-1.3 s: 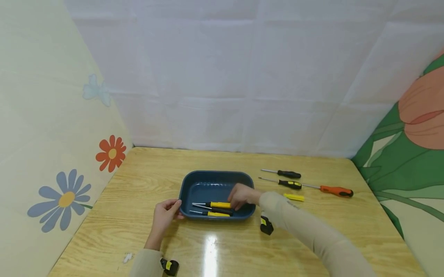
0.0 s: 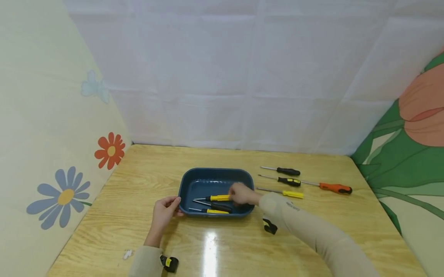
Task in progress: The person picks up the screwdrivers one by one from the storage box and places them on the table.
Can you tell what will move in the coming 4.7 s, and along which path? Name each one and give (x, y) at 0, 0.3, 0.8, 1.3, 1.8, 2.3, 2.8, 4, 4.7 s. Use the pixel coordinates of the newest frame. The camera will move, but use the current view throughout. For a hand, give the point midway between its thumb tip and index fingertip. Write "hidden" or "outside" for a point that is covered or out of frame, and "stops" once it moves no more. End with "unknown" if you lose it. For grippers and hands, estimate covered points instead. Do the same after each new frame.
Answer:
yellow screwdriver with black collar: (215, 198) (215, 197) (217, 193) (219, 192) (223, 189) (227, 187) (233, 187) (254, 184) (271, 183)
right hand: (231, 202) (229, 197) (229, 192) (230, 190) (236, 186) (242, 185) (249, 184) (271, 183) (289, 182)

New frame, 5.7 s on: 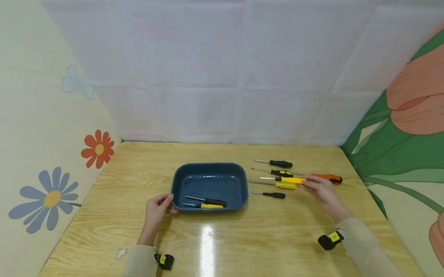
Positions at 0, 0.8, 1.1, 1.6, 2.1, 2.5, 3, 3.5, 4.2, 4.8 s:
yellow screwdriver with black collar: (285, 179) (300, 178) (306, 179) (310, 180) (309, 180) (311, 181) stops
right hand: (307, 179) (322, 181) (329, 182) (332, 183) (331, 183) (331, 186) (331, 188) (333, 187) (337, 187) (334, 178)

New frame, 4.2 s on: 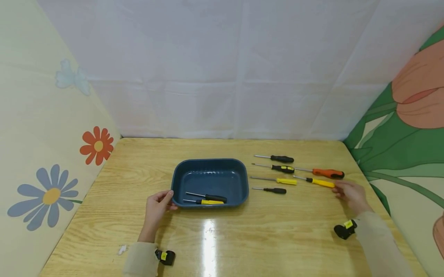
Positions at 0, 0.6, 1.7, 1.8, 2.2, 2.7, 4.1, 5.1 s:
right hand: (339, 183) (337, 174) (309, 163) (305, 164) (291, 166) (274, 170) (234, 185) (227, 191)

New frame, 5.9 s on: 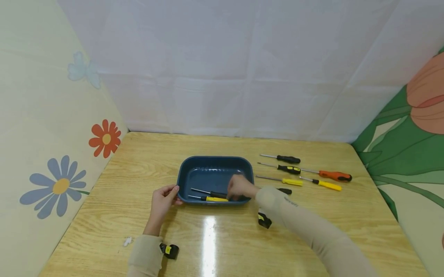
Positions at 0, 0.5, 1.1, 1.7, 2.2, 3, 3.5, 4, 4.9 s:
black-handled screwdriver: (213, 194) (212, 194) (213, 194) (214, 191) (215, 188) (224, 184) (231, 183) (239, 186) (263, 188)
right hand: (230, 199) (230, 198) (230, 199) (229, 194) (228, 188) (237, 181) (246, 179) (257, 181) (283, 186)

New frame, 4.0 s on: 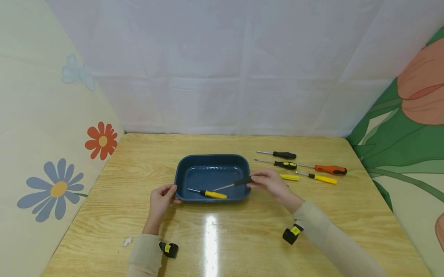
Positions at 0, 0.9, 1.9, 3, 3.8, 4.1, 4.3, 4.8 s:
black-handled screwdriver: (236, 183) (260, 184) (284, 183) (305, 183) (317, 187) stops
right hand: (254, 178) (279, 181) (304, 182) (327, 184) (341, 187) stops

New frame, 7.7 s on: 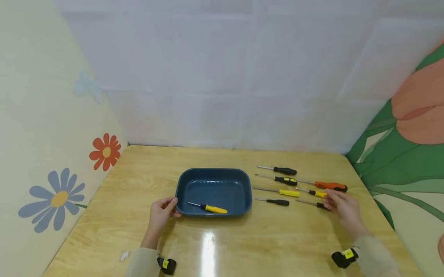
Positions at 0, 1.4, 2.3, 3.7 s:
right hand: (330, 191) (291, 187) (262, 187) (227, 190)

